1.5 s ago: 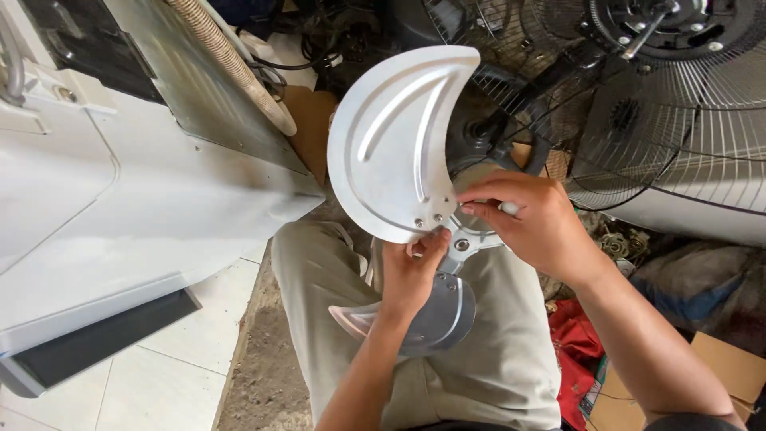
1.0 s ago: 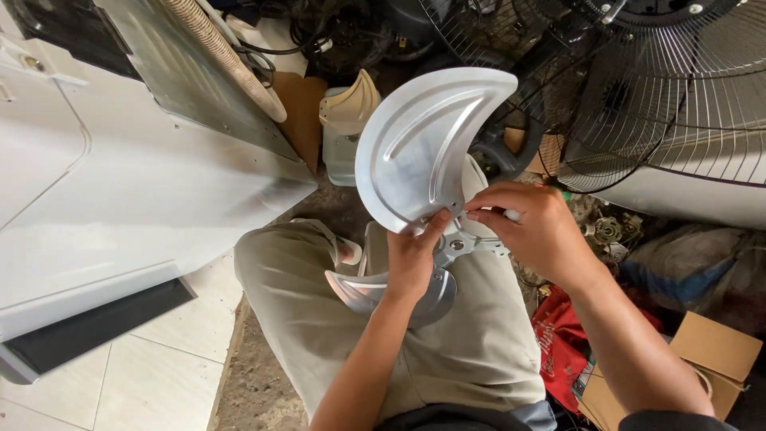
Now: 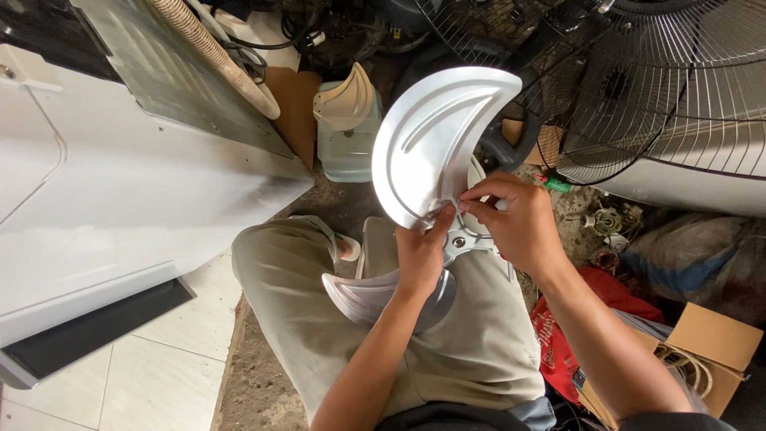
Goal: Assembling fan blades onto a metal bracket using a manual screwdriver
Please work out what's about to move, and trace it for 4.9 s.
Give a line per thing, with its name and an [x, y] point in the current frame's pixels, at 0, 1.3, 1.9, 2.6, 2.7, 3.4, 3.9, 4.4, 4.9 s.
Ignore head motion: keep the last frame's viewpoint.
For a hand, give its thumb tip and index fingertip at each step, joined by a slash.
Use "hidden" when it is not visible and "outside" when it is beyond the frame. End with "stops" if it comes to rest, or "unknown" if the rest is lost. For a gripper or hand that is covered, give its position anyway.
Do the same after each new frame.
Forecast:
red, white and black screwdriver: [504, 219] hidden hidden hidden hidden hidden hidden hidden [593, 233]
left hand: [456, 202]/[451, 189] [450, 230]/[453, 222] [451, 230]/[453, 242] [448, 210]/[449, 201] [446, 212]/[447, 202] [447, 224]/[447, 215] [453, 223]/[446, 204] [465, 227]/[449, 199] [458, 215]/[453, 185]
right hand: [463, 204]/[461, 198] [462, 197]/[466, 200] [465, 198]/[464, 200] [457, 201]/[467, 193] [466, 201]/[462, 200] [462, 200]/[473, 210] [464, 204]/[477, 212] [468, 201]/[476, 202] [708, 209]/[665, 227]

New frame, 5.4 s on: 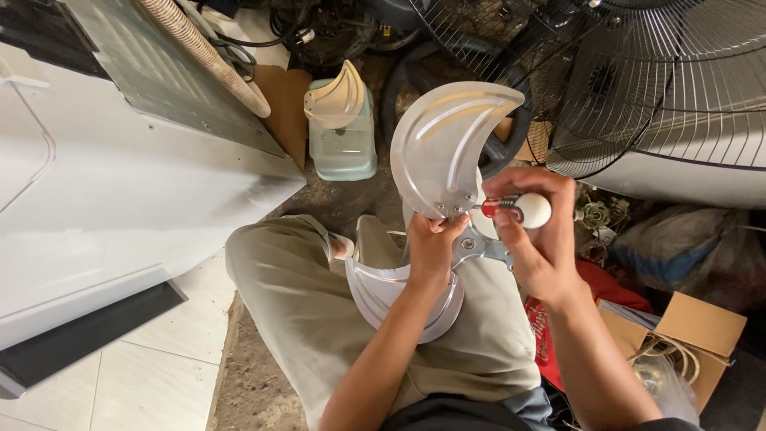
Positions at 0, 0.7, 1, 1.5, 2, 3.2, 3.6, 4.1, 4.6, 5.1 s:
silver metal fan blade assembly: [445, 198] [425, 185] [425, 182] [423, 182] [423, 181] [421, 185] [400, 179] [389, 175] stops
red, white and black screwdriver: [505, 208] [508, 212] [514, 219] [513, 227] [515, 231] [501, 214] [485, 209] [486, 206] [484, 203] [491, 202]
small metal screw: [468, 195] [451, 180] [450, 177] [447, 178] [449, 177] [443, 181] [422, 170] [413, 167] stops
left hand: [469, 217]/[461, 197] [452, 201]/[456, 197] [452, 200]/[456, 193] [448, 202]/[453, 192] [449, 203]/[454, 189] [445, 205]/[449, 192] [424, 197]/[430, 185] [412, 195]/[413, 178] stops
right hand: [503, 214]/[517, 185] [504, 238]/[529, 197] [513, 246]/[536, 204] [511, 255]/[538, 209] [516, 258]/[544, 216] [493, 236]/[529, 189] [498, 236]/[532, 202] [524, 238]/[553, 185] [529, 224]/[540, 192] [530, 229]/[550, 190]

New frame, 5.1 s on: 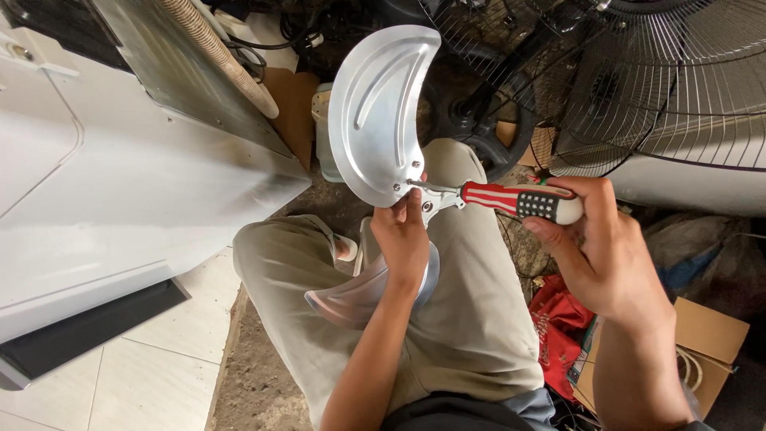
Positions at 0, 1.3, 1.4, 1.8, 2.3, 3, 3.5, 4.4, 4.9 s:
silver metal fan blade assembly: [395, 169] [420, 179] [423, 178] [424, 179] [421, 180] [423, 180] [419, 181] [412, 181] [419, 187]
red, white and black screwdriver: [498, 199] [507, 236] [505, 235] [504, 230] [495, 217] [503, 203] [504, 186] [492, 206] [485, 210]
small metal screw: [415, 164] [444, 174] [447, 174] [447, 175] [442, 176] [445, 177] [441, 177] [435, 176] [441, 182]
left hand: [415, 191]/[417, 175] [414, 204]/[425, 213] [417, 205]/[428, 209] [418, 205]/[430, 209] [418, 203]/[430, 208] [423, 205]/[433, 204] [421, 204]/[424, 215] [415, 203]/[421, 194] [421, 207]/[426, 196]
right hand: [536, 225]/[556, 187] [509, 253]/[526, 227] [504, 253]/[523, 228] [498, 248]/[525, 220] [517, 242]/[544, 207] [548, 232]/[551, 181] [544, 212]/[557, 158] [492, 234]/[531, 187] [492, 225]/[512, 196]

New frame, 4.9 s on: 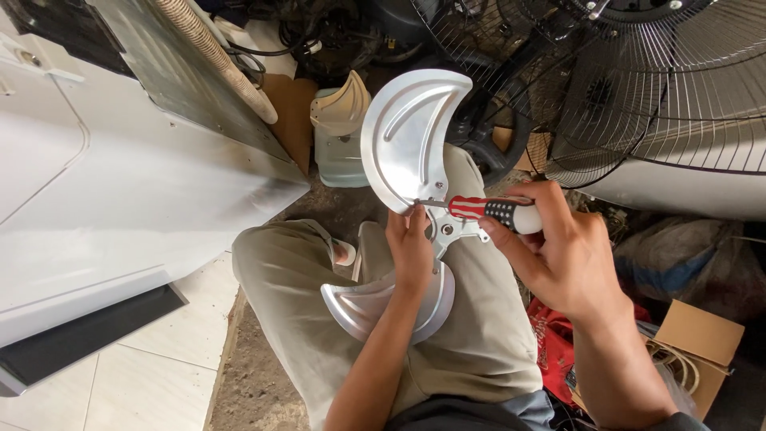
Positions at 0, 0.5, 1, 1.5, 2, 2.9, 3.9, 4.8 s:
silver metal fan blade assembly: [416, 189] [410, 190] [409, 188] [409, 188] [408, 188] [395, 184] [396, 188] [390, 188]
red, white and black screwdriver: [482, 211] [514, 236] [509, 248] [507, 250] [509, 247] [490, 243] [500, 211] [494, 203]
small metal screw: [438, 184] [436, 193] [434, 192] [434, 193] [432, 193] [418, 187] stops
left hand: [419, 209]/[423, 198] [434, 201]/[431, 185] [434, 200]/[435, 191] [433, 201]/[437, 194] [431, 200]/[435, 194] [420, 195]/[428, 194] [422, 194]/[424, 189] [414, 195]/[421, 195]
right hand: [489, 226]/[508, 197] [521, 267]/[552, 234] [514, 283]/[550, 250] [511, 287]/[549, 253] [515, 282]/[552, 247] [497, 279]/[522, 247] [547, 237]/[546, 204] [534, 226]/[536, 194]

